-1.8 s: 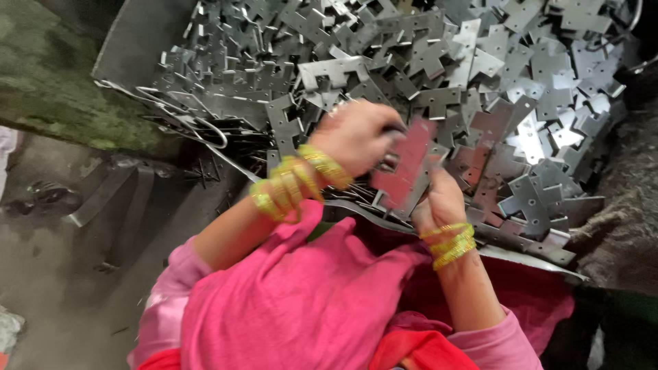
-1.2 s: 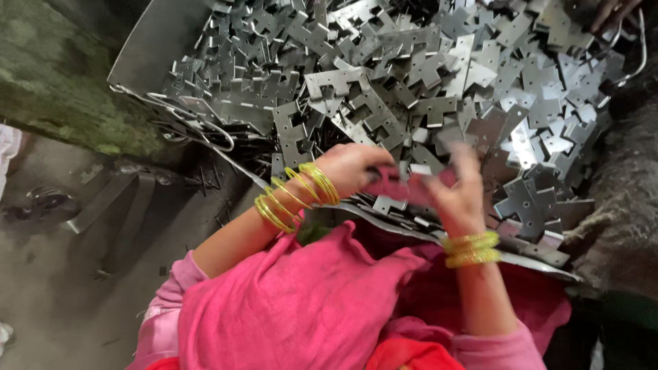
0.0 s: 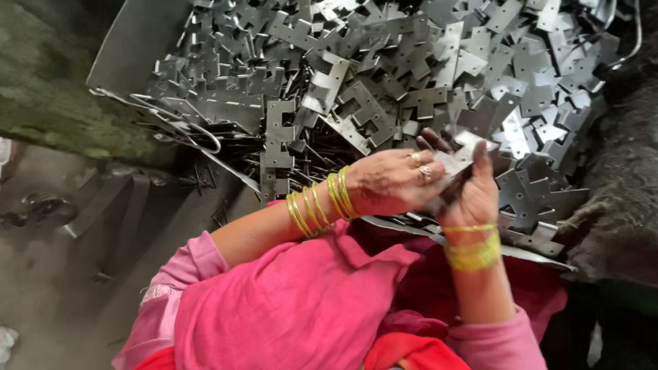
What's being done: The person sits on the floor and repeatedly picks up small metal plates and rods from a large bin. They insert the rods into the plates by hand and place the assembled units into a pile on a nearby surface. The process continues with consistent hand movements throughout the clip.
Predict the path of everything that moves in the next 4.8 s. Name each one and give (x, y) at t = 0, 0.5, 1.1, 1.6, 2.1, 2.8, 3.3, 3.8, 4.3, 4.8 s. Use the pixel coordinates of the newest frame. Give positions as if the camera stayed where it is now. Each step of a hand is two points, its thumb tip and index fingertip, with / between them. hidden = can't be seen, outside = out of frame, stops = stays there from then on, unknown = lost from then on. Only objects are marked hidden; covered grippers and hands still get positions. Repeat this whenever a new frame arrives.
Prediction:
steel hinge plate assembly 2: (460, 159) (374, 125) (436, 182) (461, 202) (443, 201) (422, 176) (489, 177) outside hidden hidden
steel hinge plate assembly 3: (327, 82) (327, 82) (327, 82) (327, 82) (327, 82) (327, 82) (327, 82) (327, 82) (383, 120) (404, 165)
left hand: (422, 183)/(438, 166) (357, 100)/(356, 96) (371, 112)/(364, 110) (384, 214)/(368, 199) (356, 154)/(352, 154) (399, 187)/(389, 173) (326, 140)/(317, 128) (331, 119)/(321, 113) (392, 135)/(379, 112) (394, 165)/(403, 159)
right hand: (486, 147)/(448, 138) (378, 172)/(378, 169) (449, 174)/(438, 169) (468, 186)/(462, 176) (447, 185)/(442, 174) (415, 170)/(425, 151) (475, 185)/(475, 173) (651, 137)/outside (383, 141)/(395, 123) (434, 153)/(428, 142)

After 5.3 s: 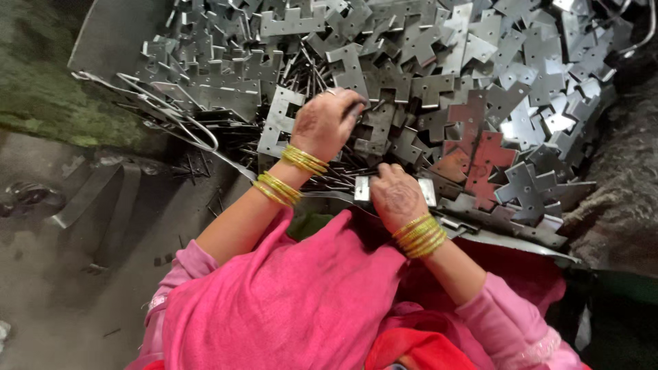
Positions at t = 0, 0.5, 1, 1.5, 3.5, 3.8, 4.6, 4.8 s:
steel hinge plate assembly 3: (395, 190) (514, 186) (517, 199) (497, 197) outside outside hidden hidden
steel hinge plate assembly 4: hidden hidden hidden hidden hidden (497, 158) (377, 156) (371, 144)
left hand: (360, 109)/(360, 102) (403, 139)/(406, 135) (385, 165)/(380, 158) (380, 187)/(394, 164) (333, 114)/(325, 88) (435, 134)/(471, 112) (361, 221)/(364, 206) (332, 144)/(332, 140)
right hand: (379, 192)/(380, 190) (499, 167)/(480, 164) (507, 176)/(491, 163) (483, 171)/(477, 161) outside (573, 171)/(516, 160) (376, 137)/(382, 130) (352, 144)/(360, 140)

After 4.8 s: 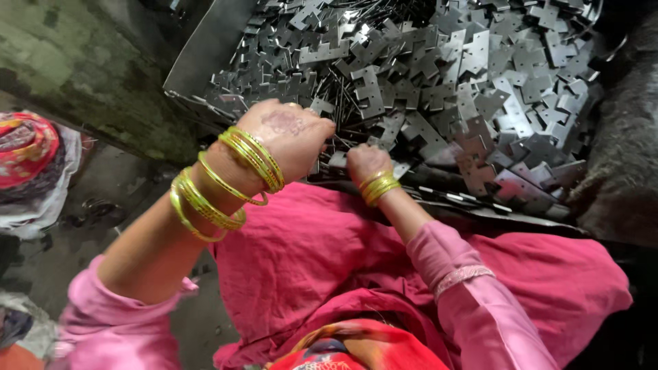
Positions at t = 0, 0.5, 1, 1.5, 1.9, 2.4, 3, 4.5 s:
steel hinge plate assembly 4: (368, 164) (462, 138) (423, 196) (400, 186) (388, 209) outside hidden (653, 115)
notched steel hinge plate: (321, 107) (321, 107) (321, 107) (321, 107) (321, 107) (302, 127) (268, 153) (382, 168)
notched steel hinge plate: (389, 129) (389, 129) (389, 129) (389, 129) (389, 129) (389, 129) (371, 134) (413, 162)
left hand: (311, 143)/(312, 142) (372, 179)/(366, 171) (388, 157)/(390, 147) (396, 199)/(392, 188) (373, 200)/(389, 190) (298, 147)/(293, 142) (300, 144)/(294, 136) (391, 155)/(382, 135)
right hand: (351, 164)/(358, 162) (476, 149)/(477, 146) (434, 183)/(426, 171) (438, 169)/(411, 164) (414, 227)/(416, 214) (646, 145)/outside (394, 152)/(388, 147) (417, 152)/(406, 147)

